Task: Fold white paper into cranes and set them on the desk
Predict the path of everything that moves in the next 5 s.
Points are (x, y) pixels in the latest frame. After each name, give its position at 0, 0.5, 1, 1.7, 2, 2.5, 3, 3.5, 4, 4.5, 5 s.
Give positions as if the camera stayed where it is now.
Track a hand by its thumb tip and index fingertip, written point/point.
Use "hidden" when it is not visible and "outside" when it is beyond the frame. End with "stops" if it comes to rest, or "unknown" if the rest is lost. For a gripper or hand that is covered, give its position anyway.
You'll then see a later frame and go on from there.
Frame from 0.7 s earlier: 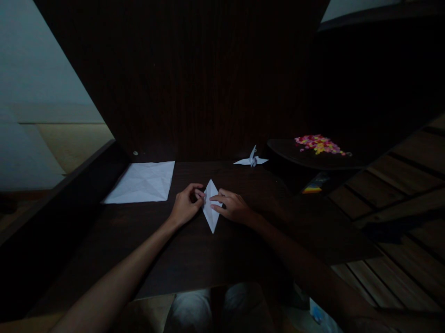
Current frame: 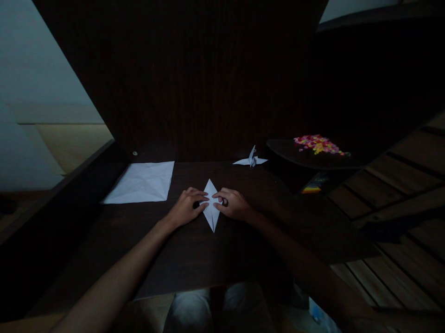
left hand: (207, 205)/(211, 201) (208, 211)/(211, 198) (212, 213)/(216, 202) (209, 210)/(216, 200) (208, 209)/(215, 197) (208, 206)/(211, 200) (208, 210)/(211, 195) (203, 206)/(210, 195) (205, 205)/(208, 202) (208, 208)/(214, 204) (210, 208)/(212, 208)
right hand: (215, 205)/(213, 199) (217, 201)/(223, 200) (218, 199)/(222, 198) (219, 196)/(214, 197) (215, 200)/(211, 199) (214, 207)/(211, 198) (216, 212)/(211, 195) (216, 203)/(211, 198) (214, 206)/(210, 206) (214, 203)/(214, 205) (214, 201)/(211, 198)

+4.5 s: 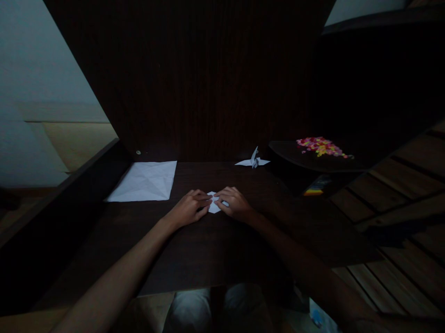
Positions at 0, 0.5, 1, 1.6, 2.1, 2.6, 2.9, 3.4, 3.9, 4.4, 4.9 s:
left hand: (210, 208)/(216, 205) (212, 208)/(214, 209) (212, 207)/(214, 209) (212, 207)/(216, 199) (213, 206)/(215, 203) (213, 212)/(216, 210) (213, 211)/(215, 210) (212, 206)/(214, 204) (207, 202)/(210, 203) (212, 205)/(212, 204) (207, 200)/(207, 202)
right hand: (216, 204)/(216, 205) (216, 201)/(213, 199) (216, 203)/(215, 200) (216, 203)/(215, 199) (217, 205)/(216, 203) (220, 212)/(217, 212) (221, 210)/(217, 210) (219, 202)/(216, 204) (219, 204)/(219, 202) (217, 204)/(218, 204) (221, 201)/(221, 201)

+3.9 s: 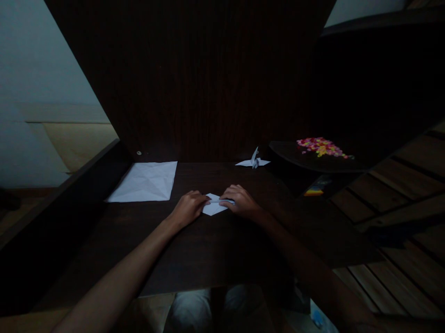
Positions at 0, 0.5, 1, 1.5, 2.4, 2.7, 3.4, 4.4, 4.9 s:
diamond-shaped folded white paper: (213, 204) (212, 206) (207, 203) (207, 201) (210, 205) (207, 202) (205, 196) (202, 191) (211, 208)

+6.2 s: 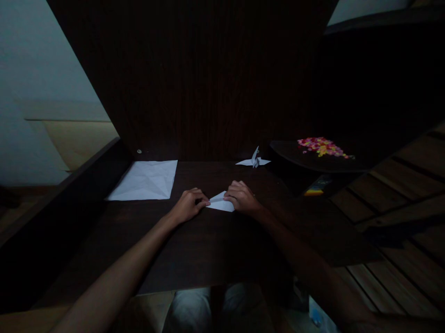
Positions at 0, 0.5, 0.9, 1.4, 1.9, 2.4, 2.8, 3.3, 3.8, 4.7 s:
diamond-shaped folded white paper: (223, 201) (223, 201) (218, 201) (209, 182) (218, 194) (215, 198) (215, 202) (219, 202) (219, 204) (222, 209)
left hand: (209, 204)/(210, 205) (208, 201)/(209, 201) (212, 201)/(214, 203) (208, 194)/(208, 183) (214, 201)/(217, 193) (210, 188)/(217, 193) (217, 200)/(217, 196) (209, 193)/(215, 194) (217, 198)/(219, 196) (221, 209)/(223, 204)
right hand: (223, 197)/(225, 200) (223, 197)/(223, 200) (219, 198)/(215, 196) (225, 186)/(228, 175) (219, 193)/(219, 188) (218, 194)/(223, 194) (216, 197)/(219, 194) (218, 194)/(218, 188) (217, 198)/(218, 190) (222, 193)/(224, 194)

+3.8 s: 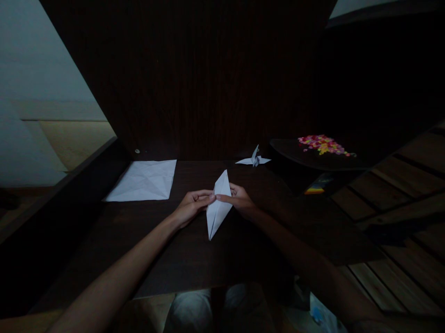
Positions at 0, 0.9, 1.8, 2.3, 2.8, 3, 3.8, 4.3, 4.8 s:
diamond-shaped folded white paper: (219, 203) (222, 208) (216, 198) (213, 197) (209, 194) (209, 195) (214, 201) (215, 204) (210, 197)
left hand: (216, 198)/(218, 196) (221, 209)/(223, 203) (216, 199)/(213, 192) (214, 198)/(211, 192) (212, 196)/(207, 189) (212, 196)/(207, 189) (217, 202)/(214, 194) (219, 206)/(214, 199) (214, 198)/(208, 193)
right hand: (217, 198)/(217, 190) (221, 192)/(223, 193) (218, 199)/(222, 186) (219, 193)/(220, 188) (221, 191)/(220, 188) (220, 191)/(218, 188) (217, 197)/(222, 185) (220, 189)/(223, 198) (214, 201)/(218, 203)

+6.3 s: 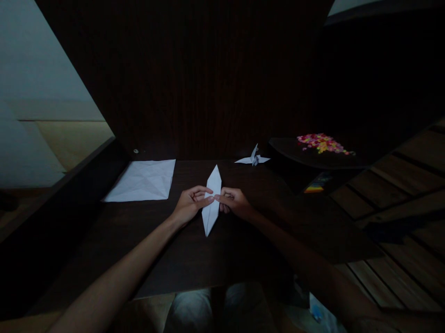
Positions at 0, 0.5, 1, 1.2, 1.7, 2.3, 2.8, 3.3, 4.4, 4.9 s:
left hand: (215, 200)/(212, 194) (213, 193)/(202, 186) (214, 196)/(206, 191) (214, 196)/(205, 192) (216, 197)/(209, 197) (216, 197)/(209, 203) (214, 196)/(212, 201) (214, 195)/(211, 197) (211, 193)/(211, 193) (212, 194)/(211, 191)
right hand: (215, 197)/(222, 204) (217, 194)/(222, 189) (216, 194)/(221, 193) (216, 195)/(222, 194) (216, 196)/(221, 197) (216, 196)/(220, 198) (216, 195)/(215, 197) (218, 193)/(221, 183) (219, 190)/(220, 186) (218, 192)/(218, 190)

